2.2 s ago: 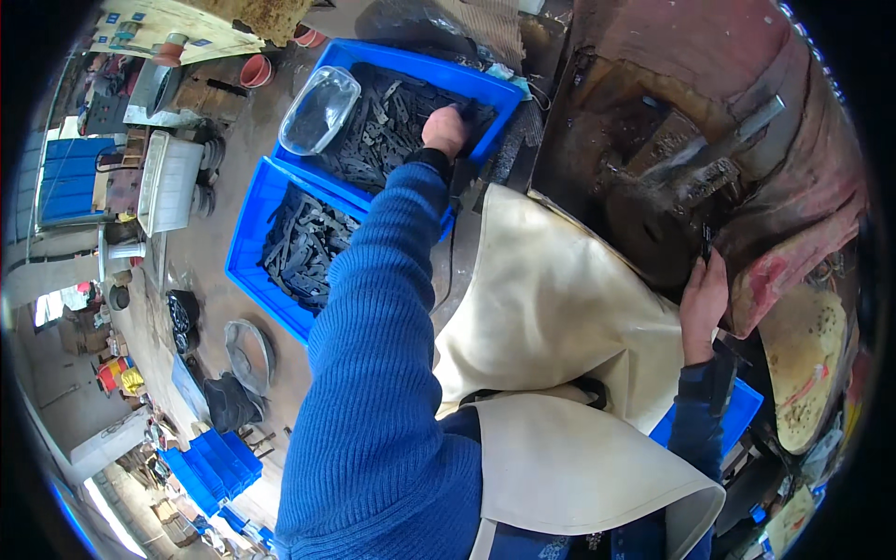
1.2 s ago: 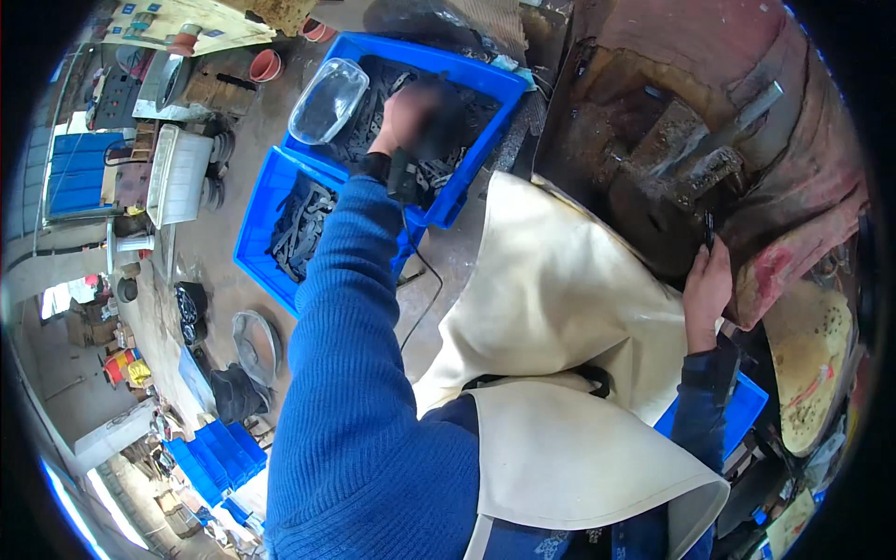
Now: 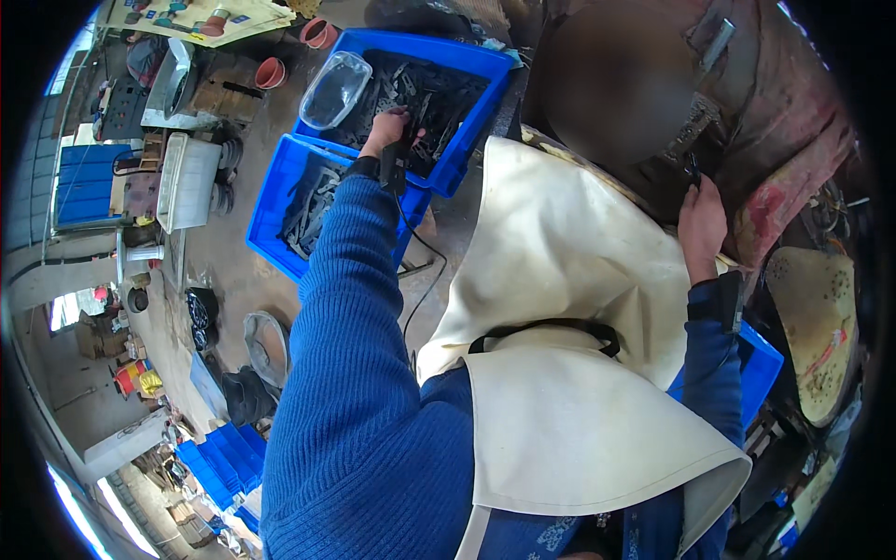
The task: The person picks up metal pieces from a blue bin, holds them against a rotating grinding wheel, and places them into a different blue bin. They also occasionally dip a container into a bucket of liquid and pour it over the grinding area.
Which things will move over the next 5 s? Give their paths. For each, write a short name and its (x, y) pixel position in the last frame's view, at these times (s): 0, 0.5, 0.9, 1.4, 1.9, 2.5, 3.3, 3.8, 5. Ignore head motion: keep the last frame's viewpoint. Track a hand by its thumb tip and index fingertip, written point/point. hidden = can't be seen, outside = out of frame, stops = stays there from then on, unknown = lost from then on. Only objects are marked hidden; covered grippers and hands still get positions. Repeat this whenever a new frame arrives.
bundle of dark metal strips: (693, 169) (692, 169) (690, 169) (684, 164) (691, 174) (684, 177) (683, 169) (683, 170) (715, 13)
small handful of dark metal strips: (407, 126) (439, 100) (487, 64) (606, 116) (605, 123) stops
left hand: (407, 113)/(410, 112) (392, 101)/(387, 95) (492, 72)/(499, 66) (602, 126)/(610, 107) (597, 133)/(623, 119) (597, 139)/(603, 136) (602, 139)/(603, 137) (600, 140)/(605, 136) (608, 144)/(606, 142)

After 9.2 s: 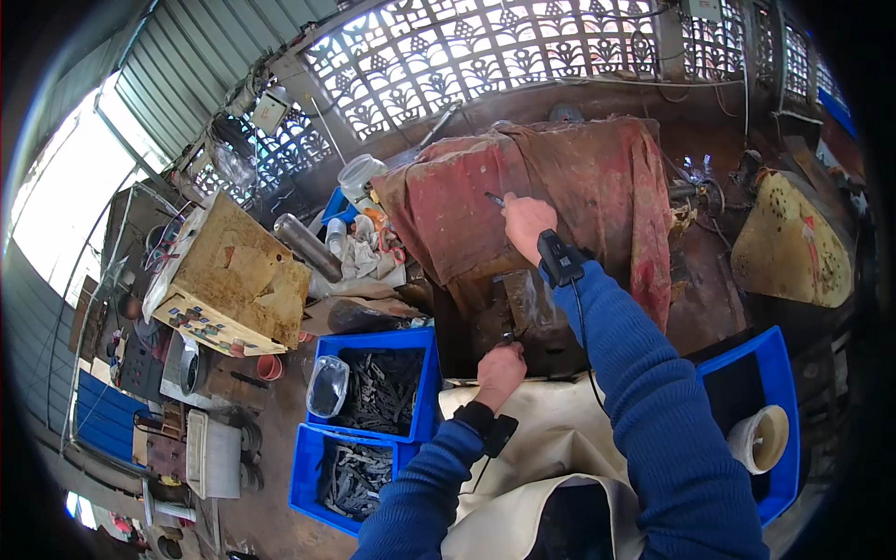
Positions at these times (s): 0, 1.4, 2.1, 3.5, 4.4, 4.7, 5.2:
bundle of dark metal strips: (497, 200) (563, 393) (580, 326) (550, 434) (546, 269) (536, 202) (533, 179)
rusty clamp plate with lever handle: (531, 291) (556, 350) (557, 369) (554, 351) (528, 319) (535, 294) (546, 277)
small handful of dark metal strips: (508, 339) (505, 322) (538, 337) hidden hidden hidden hidden
left hand: (519, 354)/(520, 351) (501, 333)/(499, 332) (544, 353)/(545, 341) (506, 333)/(527, 323) (392, 371)/(396, 361) (378, 420)/(380, 413) (403, 403)/(404, 400)
right hand: (507, 211)/(515, 210) (555, 409)/(556, 398) (568, 325)/(567, 318) (557, 442)/(549, 422) (532, 287)/(537, 270) (527, 217)/(533, 211) (530, 198)/(535, 187)

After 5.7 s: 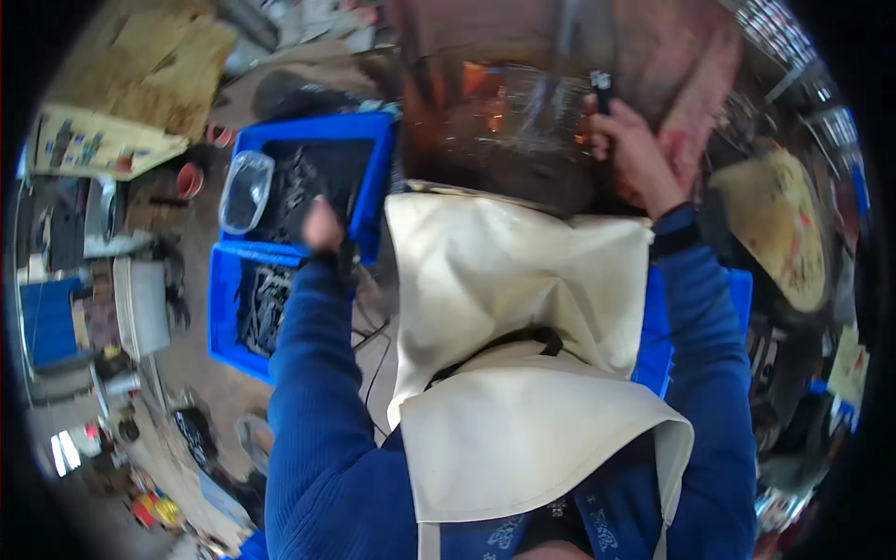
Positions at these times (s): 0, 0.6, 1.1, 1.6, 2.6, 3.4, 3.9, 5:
bundle of dark metal strips: (603, 102) (595, 158) (585, 151) (585, 153) (593, 161) (591, 152) (589, 153) (607, 160)
flat dark metal strip: hidden hidden (488, 121) (505, 121) (567, 146) (491, 115) (489, 112) (481, 109)
left hand: (329, 209)/(327, 206) (374, 158)/(381, 125) (490, 142)/(500, 137) (495, 147)/(505, 143) (577, 151)/(566, 154) (475, 140)/(489, 126) stops
right hand: (596, 111)/(588, 101) (587, 174)/(585, 169) (579, 171)/(580, 170) (579, 172)/(583, 173) (584, 173)/(580, 172) (590, 170)/(584, 173) (588, 171)/(588, 176) (597, 181)/(598, 168)

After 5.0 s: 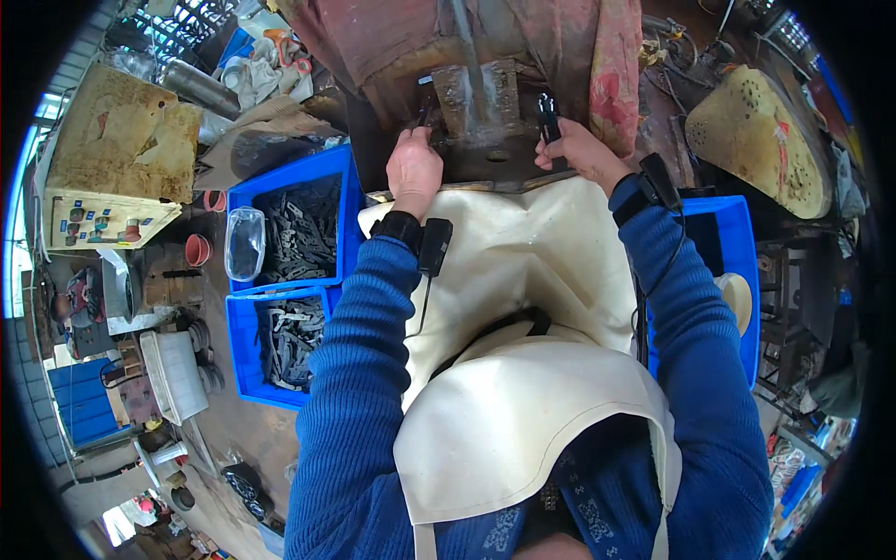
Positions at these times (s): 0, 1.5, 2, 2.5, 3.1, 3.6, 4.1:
bundle of dark metal strips: (549, 126) (550, 43) hidden hidden hidden hidden (456, 22)
right hand: (545, 149)/(543, 137) (536, 60)/(541, 66) outside outside outside outside (451, 40)/(465, 29)

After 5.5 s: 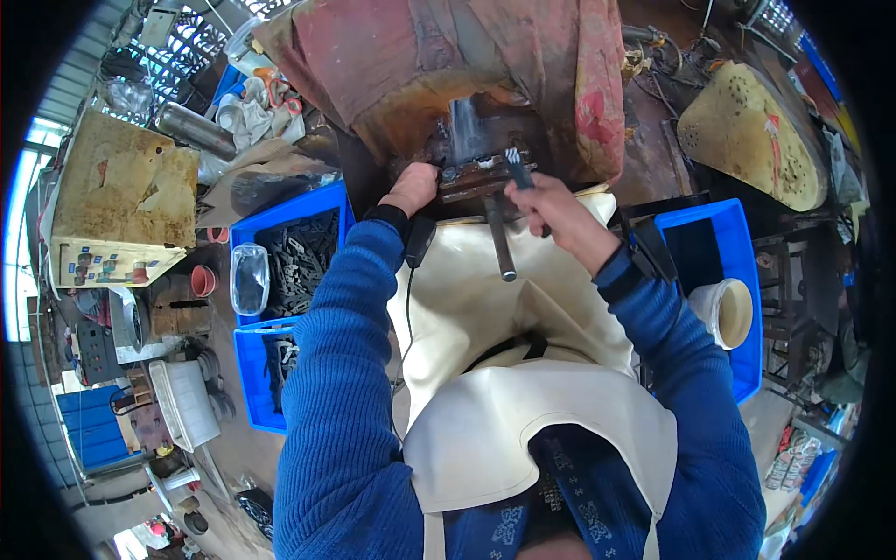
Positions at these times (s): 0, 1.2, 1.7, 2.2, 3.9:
bundle of dark metal strips: (521, 176) (526, 154) (526, 157) (530, 158) hidden
left hand: (431, 181)/(435, 179) (424, 186)/(422, 186) (430, 190)/(430, 196) (414, 187)/(413, 194) (411, 211)/(411, 210)
right hand: (510, 194)/(511, 194) (515, 168)/(509, 155) (516, 171)/(511, 160) (522, 172)/(515, 160) unknown

